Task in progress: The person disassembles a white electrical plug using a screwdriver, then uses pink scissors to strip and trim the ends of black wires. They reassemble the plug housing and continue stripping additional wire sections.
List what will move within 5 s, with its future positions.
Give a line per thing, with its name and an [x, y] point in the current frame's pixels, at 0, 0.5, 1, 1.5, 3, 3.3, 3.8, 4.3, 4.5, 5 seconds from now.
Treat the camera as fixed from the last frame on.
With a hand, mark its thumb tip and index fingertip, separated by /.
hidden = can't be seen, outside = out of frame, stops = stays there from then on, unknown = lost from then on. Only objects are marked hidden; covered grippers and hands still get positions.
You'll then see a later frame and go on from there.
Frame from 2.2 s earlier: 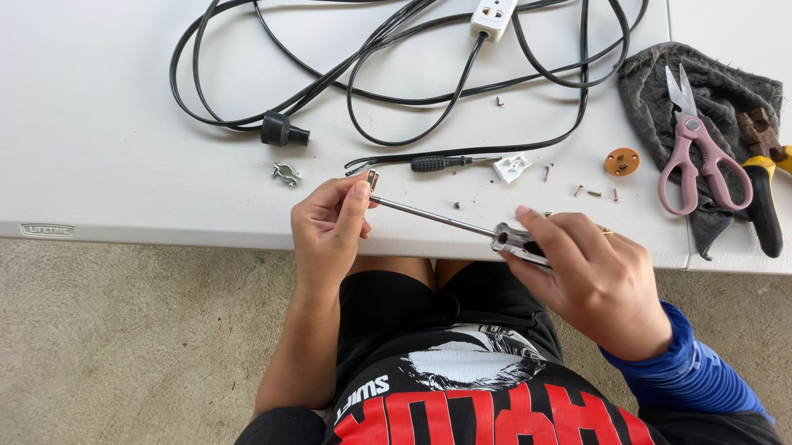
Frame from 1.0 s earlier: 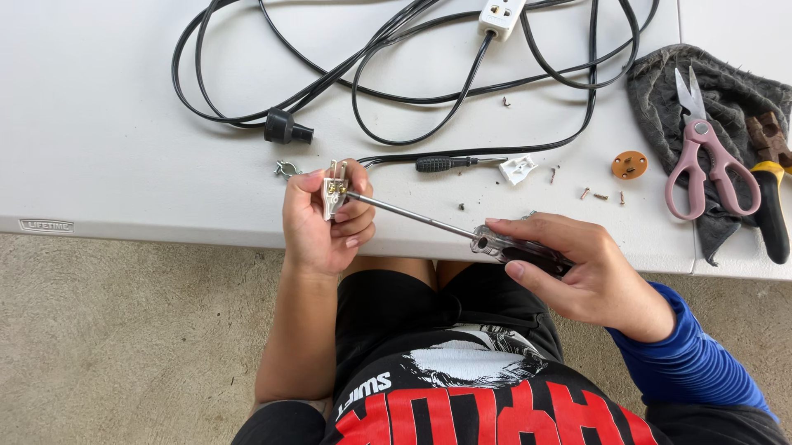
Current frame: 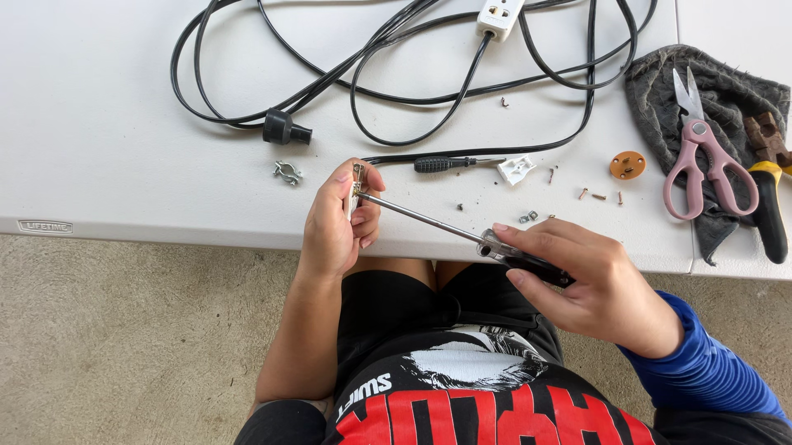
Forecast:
long screwdriver with clear and black handle: [467, 235] [466, 236] [471, 236] [473, 238] [482, 210] [481, 207] [479, 211] [480, 209] [478, 221] [480, 219]
right hand: [518, 278]/[502, 231] [512, 279]/[498, 230] [522, 262]/[497, 233] [521, 282]/[506, 237] [531, 241]/[540, 197] [523, 242]/[544, 183] [540, 246]/[547, 200] [538, 242]/[546, 195] [524, 249]/[542, 214] [539, 246]/[545, 207]

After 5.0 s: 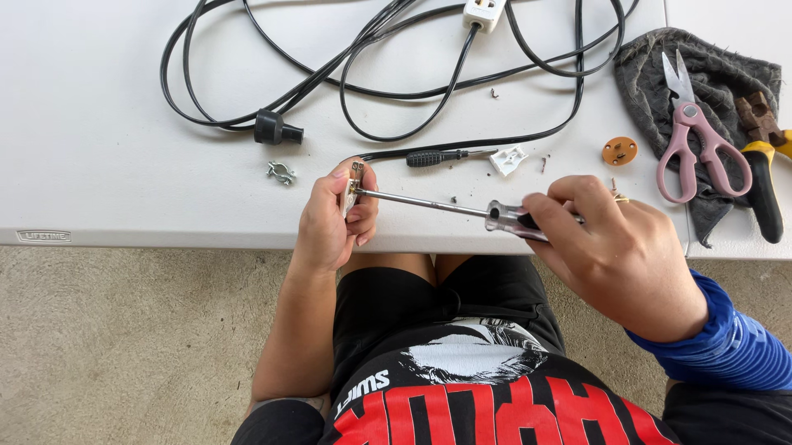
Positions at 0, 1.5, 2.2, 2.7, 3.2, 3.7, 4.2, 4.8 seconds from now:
right hand: [531, 236]/[534, 197] [533, 236]/[519, 181] [530, 241]/[533, 209] [533, 246]/[517, 195] [530, 257]/[515, 203] [532, 259]/[516, 205] [528, 248]/[536, 205] [530, 235]/[524, 198]

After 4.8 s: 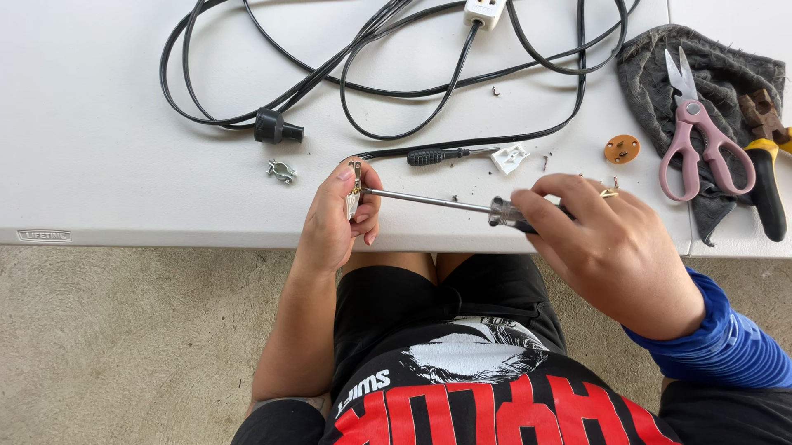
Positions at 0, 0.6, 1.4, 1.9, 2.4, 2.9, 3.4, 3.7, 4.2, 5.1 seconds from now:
long screwdriver with clear and black handle: [476, 208] [654, 138] [635, 152] stops
white plug half with metal prongs: [354, 193] [350, 196] [473, 233] [474, 253] [472, 242] [468, 245] [468, 246] [459, 236] [438, 232] [375, 213]
black extension cord: [375, 153] [375, 153] [375, 153] [375, 153] [375, 153] [375, 153] [375, 153] [375, 153] [375, 153] [347, 143]
left hand: [346, 171]/[375, 189] [315, 176]/[354, 193] [449, 256]/[477, 221] [468, 297]/[485, 225] [463, 283]/[475, 214] [465, 289]/[476, 217] [466, 293]/[477, 218] [442, 274]/[456, 213] [421, 263]/[416, 231] [341, 151]/[334, 150]
right hand: [529, 233]/[523, 196] [652, 184]/[674, 184] [538, 236]/[542, 226] [480, 264]/[483, 252] [481, 261]/[487, 246] [471, 270]/[478, 257] [477, 255]/[482, 242] [467, 271]/[476, 233] [467, 262]/[469, 223] [615, 188]/[622, 177]

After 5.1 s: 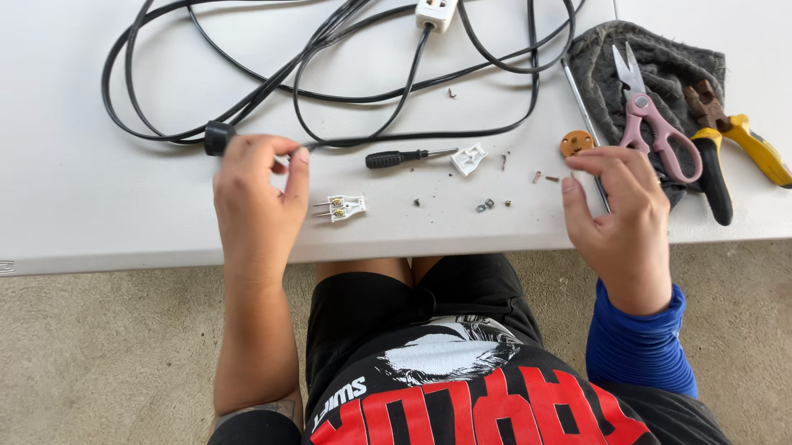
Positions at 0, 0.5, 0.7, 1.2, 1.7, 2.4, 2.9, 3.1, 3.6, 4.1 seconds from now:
white plug half with metal prongs: [343, 208] [343, 208] [343, 208] [343, 208] [332, 208] [323, 208] [332, 213] [336, 214] [348, 213] [353, 211]
pink scissors: [641, 106] [641, 106] [636, 105] [723, 98] [422, 218] [364, 178] [358, 163] stops
black extension cord: [303, 147] [372, 133] [419, 164] [448, 159] [367, 227] [371, 212] [369, 203] [369, 205] [373, 207] [375, 208]
left hand: [302, 155]/[295, 155] [351, 144]/[357, 131] [423, 171]/[428, 166] [447, 166]/[448, 151] [390, 222]/[379, 202] [343, 224]/[326, 191] [350, 224]/[335, 196] [355, 224]/[341, 194] [360, 231]/[356, 196] [357, 229]/[361, 193]
right hand: [572, 180]/[578, 169] [652, 159]/[664, 161] [621, 154]/[659, 154] [696, 149]/[738, 142] [418, 227]/[441, 194] [399, 216]/[420, 200] [396, 206]/[424, 193] [394, 207]/[420, 194] [394, 210]/[416, 199] [394, 208]/[416, 199]

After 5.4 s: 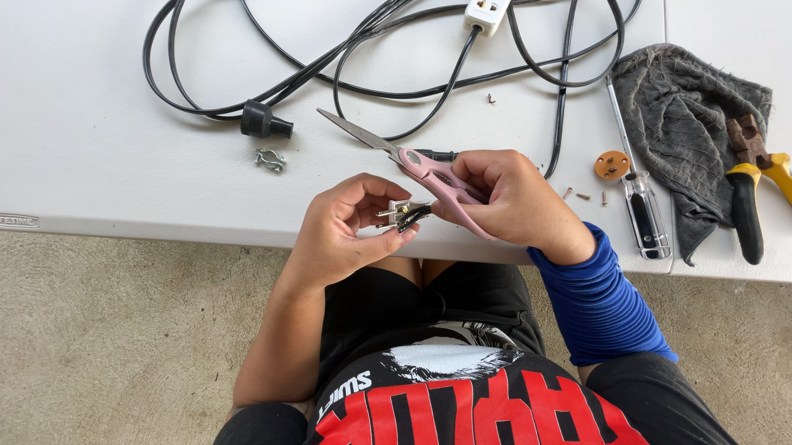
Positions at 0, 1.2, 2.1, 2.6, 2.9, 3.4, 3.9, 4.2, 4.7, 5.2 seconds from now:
white plug half with metal prongs: [402, 214] [352, 180] stops
pink scissors: [420, 164] [482, 119] [501, 130] [505, 136] [526, 119] [687, 104] [601, 144] [563, 165] [518, 157] [559, 145]
black extension cord: [424, 210] [438, 165] [436, 168] [433, 162] [428, 110] [495, 126] [483, 163] [469, 161] [470, 167] [464, 169]
left hand: [403, 233]/[402, 198] [441, 187]/[437, 160] [412, 151]/[431, 162] [420, 158]/[434, 162] [420, 112]/[433, 111] [488, 137]/[469, 147] [484, 167]/[480, 172] [468, 157]/[470, 164] [477, 166]/[474, 172] [477, 167]/[463, 166]
right hand: [435, 211]/[461, 207] [462, 177]/[475, 163] [472, 181]/[489, 163] [470, 181]/[488, 162] [486, 151]/[512, 132] [570, 165]/[597, 140] [524, 178]/[547, 167] [503, 189]/[523, 180] [486, 190]/[495, 179] [506, 179]/[521, 168]

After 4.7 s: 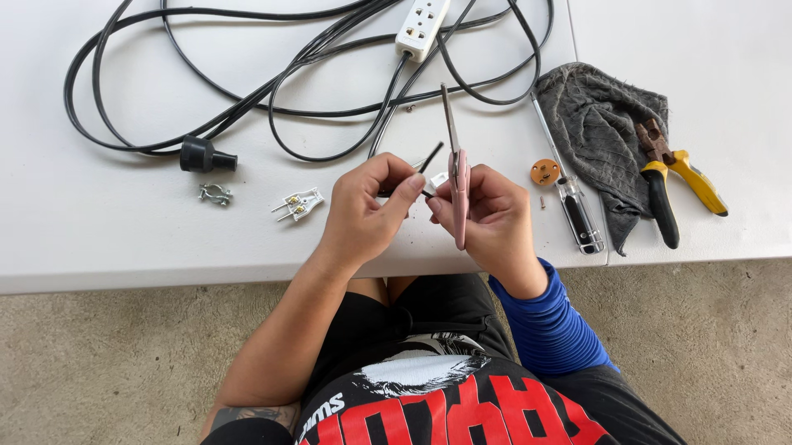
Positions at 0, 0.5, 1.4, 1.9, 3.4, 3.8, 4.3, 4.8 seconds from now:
pink scissors: [459, 169] [493, 156] [455, 255] [452, 251] [460, 252] stops
black extension cord: [416, 182] [409, 185] [402, 198] [407, 202] [415, 211] [414, 212] [414, 213] [422, 217]
left hand: [421, 181]/[420, 187] [421, 183]/[408, 182] [413, 199]/[402, 208] [419, 205]/[408, 218] [425, 216]/[425, 214] [424, 216]/[425, 215] [427, 215]/[423, 217] [433, 215]/[428, 213]
right hand: [433, 203]/[441, 191] [450, 191]/[462, 179] [463, 303]/[452, 302] [459, 299]/[446, 298] [462, 308]/[456, 296] [460, 305]/[453, 294] [459, 301]/[456, 298] [458, 304]/[458, 300]

